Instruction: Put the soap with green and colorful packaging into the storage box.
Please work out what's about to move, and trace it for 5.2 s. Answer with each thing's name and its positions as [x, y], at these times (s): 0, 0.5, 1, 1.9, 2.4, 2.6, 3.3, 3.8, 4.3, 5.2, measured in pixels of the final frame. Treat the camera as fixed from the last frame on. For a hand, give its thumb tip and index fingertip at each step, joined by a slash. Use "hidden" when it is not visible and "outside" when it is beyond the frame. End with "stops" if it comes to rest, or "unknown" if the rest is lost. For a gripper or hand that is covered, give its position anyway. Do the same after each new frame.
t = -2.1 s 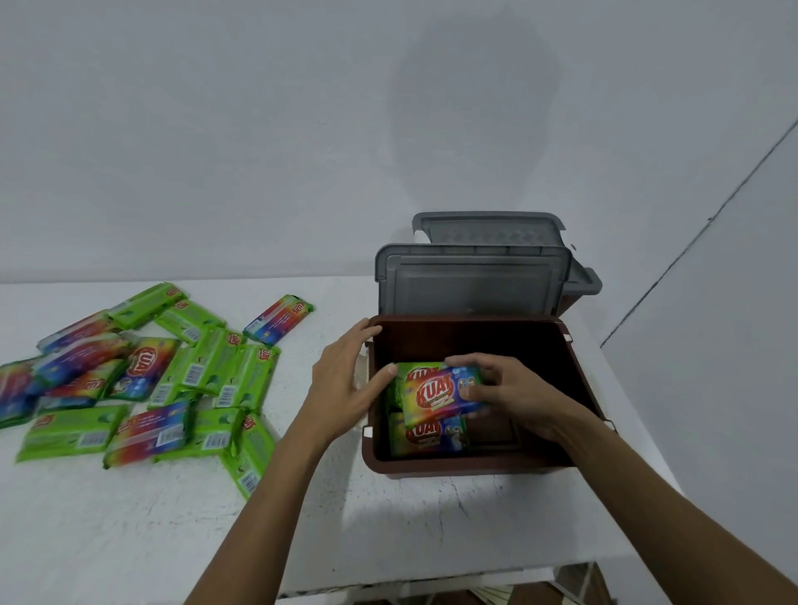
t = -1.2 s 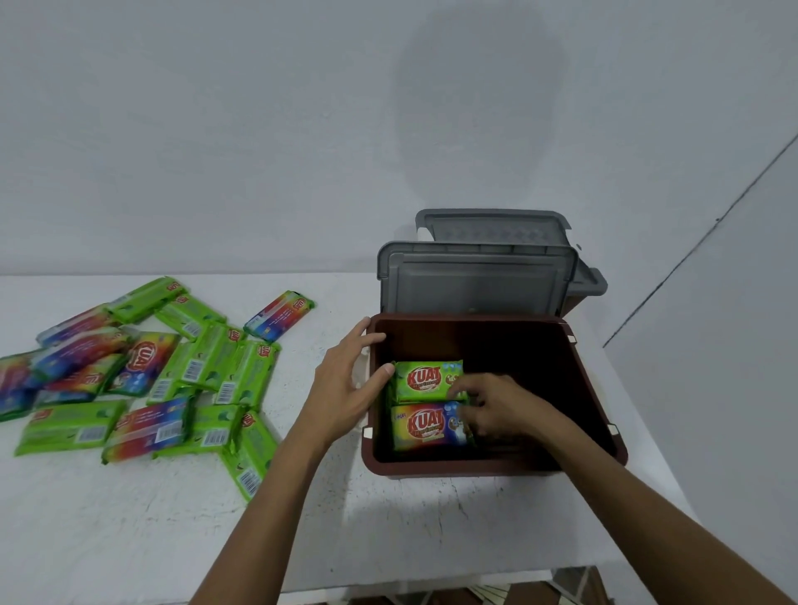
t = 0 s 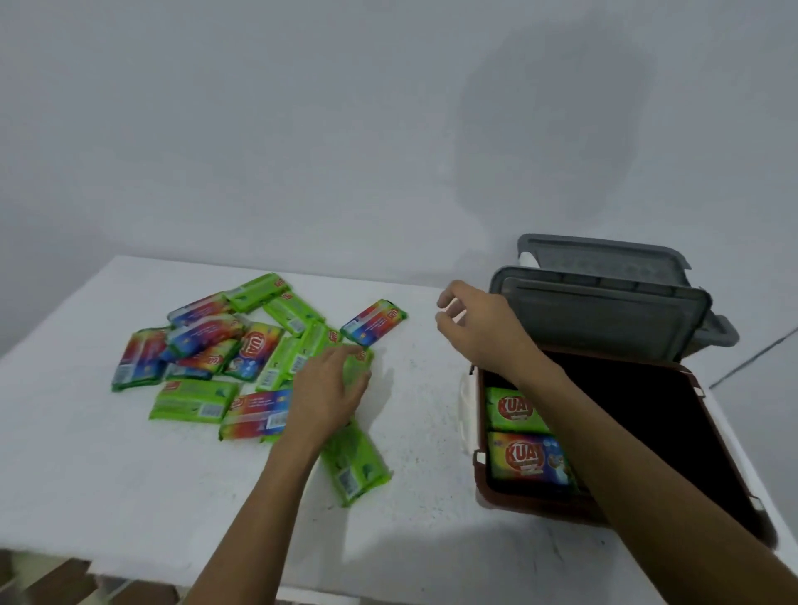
rainbow soap packet: [373, 322] [363, 324] [366, 326] [490, 340] [538, 423] [536, 446] [535, 456] stops
green soap packet: [313, 348] [313, 348] [316, 345] [386, 326] [457, 336] [481, 343] [520, 369] [526, 370] [545, 378] [527, 404]
left hand: [367, 371]/[359, 351] [323, 350]/[309, 324] [317, 346]/[308, 312] [410, 312]/[387, 278] [472, 320]/[451, 294] [494, 330]/[461, 299] [534, 371]/[506, 329] [541, 378]/[503, 338] [503, 367]/[496, 343] [485, 382]/[494, 355]
right hand: [437, 311]/[440, 306] [384, 327]/[361, 303] [379, 339]/[361, 308] [505, 350]/[493, 315] [554, 440]/[537, 402] [554, 467]/[533, 424] [561, 477]/[521, 431] [576, 373]/[563, 352] [569, 379]/[562, 352] [545, 385]/[543, 367]

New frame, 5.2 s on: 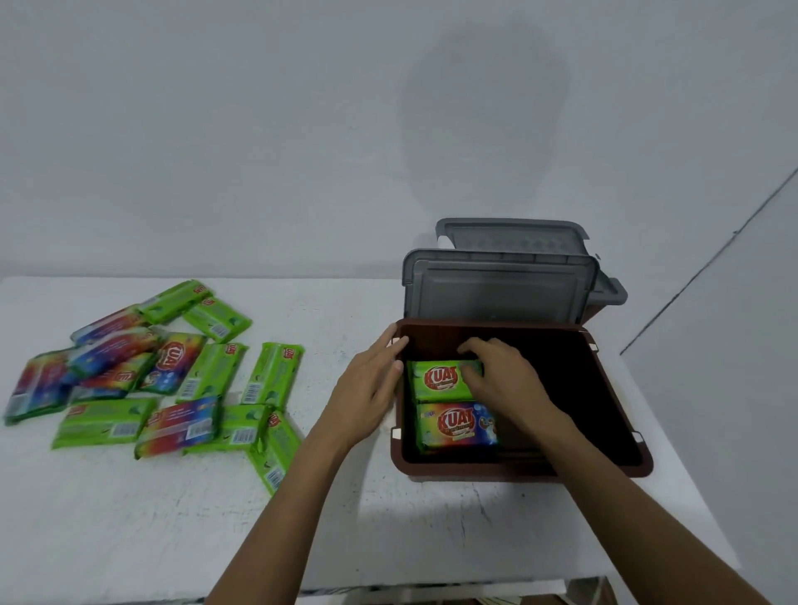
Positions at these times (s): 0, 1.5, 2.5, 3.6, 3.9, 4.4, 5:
green soap packet: [273, 374] [261, 366] [407, 328] [501, 363] [476, 366] [459, 376] [468, 382]
rainbow soap packet: [178, 427] [180, 415] [302, 335] [400, 353] [401, 354] [400, 355] [420, 357]
left hand: [400, 363]/[409, 337] [197, 436]/[197, 379] [304, 354]/[280, 313] [392, 371]/[369, 340] [393, 369]/[370, 339] [394, 369]/[370, 340] [405, 366]/[394, 326]
right hand: [459, 359]/[459, 343] [243, 362]/[275, 345] [428, 324]/[428, 285] [493, 350]/[495, 345] [479, 365]/[494, 348] [458, 372]/[479, 362] [441, 338]/[454, 328]

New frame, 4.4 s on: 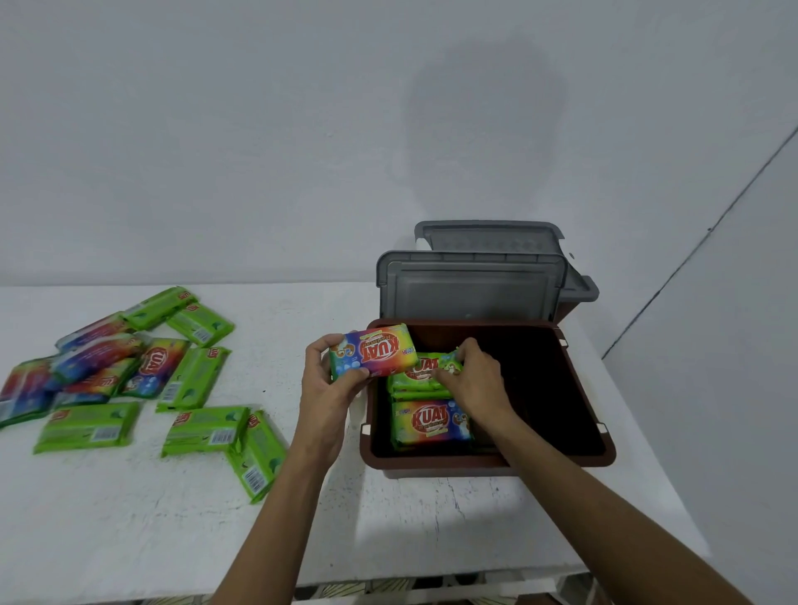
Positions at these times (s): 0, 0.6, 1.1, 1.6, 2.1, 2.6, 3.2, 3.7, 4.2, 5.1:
rainbow soap packet: [373, 353] [390, 354] [443, 357] [430, 411] [430, 420] stops
green soap packet: [257, 455] [257, 455] [257, 455] [257, 455] [257, 455] [257, 455] [257, 455] [248, 442] [257, 378] [452, 346]
green soap packet: [204, 430] [204, 430] [204, 430] [204, 430] [204, 430] [204, 430] [204, 430] [213, 429] [181, 395] [339, 332]
left hand: [367, 367]/[344, 339] [376, 363]/[365, 325] [374, 357]/[378, 335] [368, 366]/[377, 349] [368, 369]/[379, 352] [364, 370]/[376, 355] [208, 448]/[223, 408] [212, 453]/[220, 394] [207, 420]/[191, 356] [347, 352]/[307, 306]
right hand: [434, 370]/[454, 359] [411, 336]/[424, 326] [439, 350]/[446, 322] [445, 398]/[441, 387] [450, 411]/[450, 398] [447, 377]/[454, 364] [254, 417]/[267, 393] [238, 472]/[252, 424] [267, 391]/[261, 363] [447, 354]/[436, 336]

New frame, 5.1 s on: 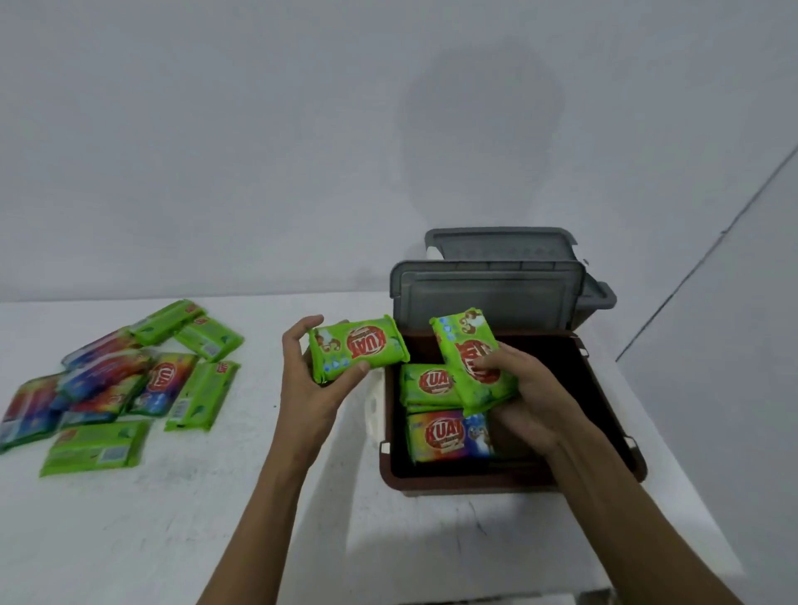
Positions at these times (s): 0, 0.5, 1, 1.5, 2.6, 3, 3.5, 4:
green soap packet: [474, 359] [469, 363] [446, 373] stops
green soap packet: [358, 347] [382, 348] [385, 340] [400, 342] [515, 348] [536, 373] [515, 392] [515, 395]
left hand: [366, 367]/[324, 320] [386, 364]/[342, 327] [390, 356]/[346, 320] [403, 360]/[364, 320] [420, 348]/[400, 315] [416, 350]/[399, 317] stops
right hand: [470, 367]/[457, 349] [472, 371]/[485, 331] [449, 379]/[463, 363] [468, 355]/[479, 335] [512, 355]/[521, 334] [538, 370]/[538, 342] [529, 393]/[515, 376] [530, 392]/[518, 380]

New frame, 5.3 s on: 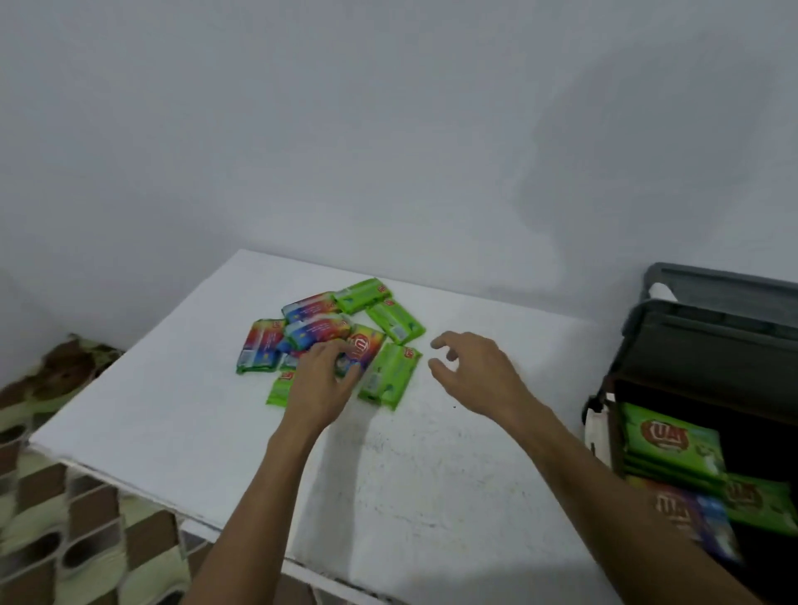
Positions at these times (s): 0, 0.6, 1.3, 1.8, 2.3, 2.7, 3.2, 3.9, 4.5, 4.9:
green soap packet: [390, 374] [382, 371] [454, 341] [611, 390] [797, 439] outside [755, 493] [760, 496] stops
rainbow soap packet: [318, 329] [321, 329] [360, 324] [472, 339] [621, 384] [660, 411] [674, 425] [709, 452] [682, 516] [680, 518]
left hand: [356, 367]/[352, 352] [322, 343]/[312, 319] [354, 319]/[358, 304] [491, 357]/[459, 295] [639, 390]/[612, 341] [687, 423]/[652, 371] [706, 442]/[672, 383] [727, 449]/[694, 411] [629, 444]/[631, 430] [623, 440]/[624, 425]
right hand: [432, 358]/[431, 344] [365, 406]/[365, 374] [470, 332]/[455, 314] [641, 381]/[634, 356] outside outside outside/[773, 473] [770, 472]/[754, 443] [731, 528]/[706, 494] [739, 523]/[713, 472]

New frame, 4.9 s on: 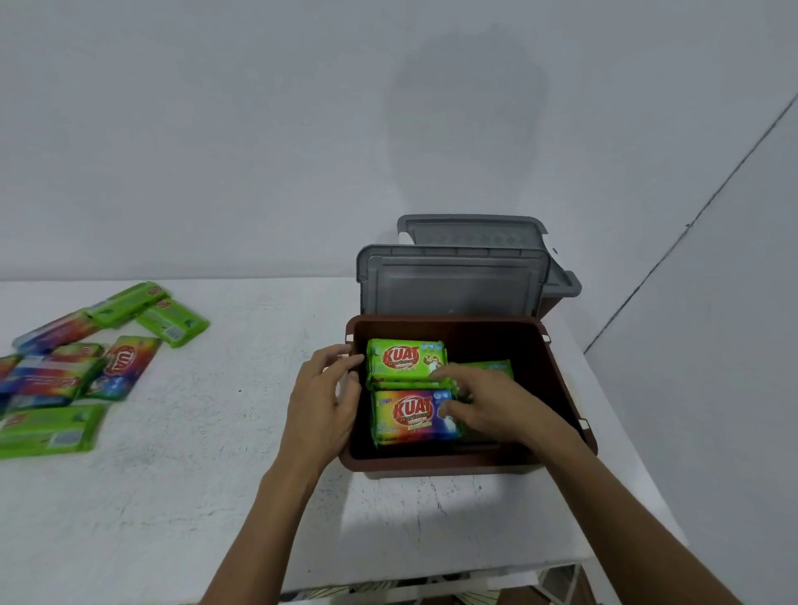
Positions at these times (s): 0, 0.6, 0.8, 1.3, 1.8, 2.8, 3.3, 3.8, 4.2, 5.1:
rainbow soap packet: [122, 367] [122, 367] [122, 367] [106, 370] [127, 372] [327, 306] [483, 356] [501, 399] [487, 420] [496, 427]
green soap packet: [50, 430] [50, 430] [50, 430] [70, 424] [65, 426] [251, 334] [363, 323] [382, 334] [383, 336] [421, 356]
left hand: [352, 368]/[360, 355] [153, 406]/[148, 384] [86, 419]/[51, 403] [92, 429]/[32, 409] [88, 426]/[30, 406] [196, 343]/[215, 321] [355, 332]/[347, 315] [380, 339]/[373, 321] [380, 340]/[372, 322] [426, 354]/[401, 306]
right hand: [440, 403]/[428, 371] [212, 339]/[213, 310] [136, 364]/[139, 336] [97, 401]/[104, 354] [123, 401]/[140, 347] [328, 309]/[331, 260] [486, 347]/[485, 308] [505, 383]/[495, 366] [495, 418]/[483, 394] [450, 347]/[454, 320]

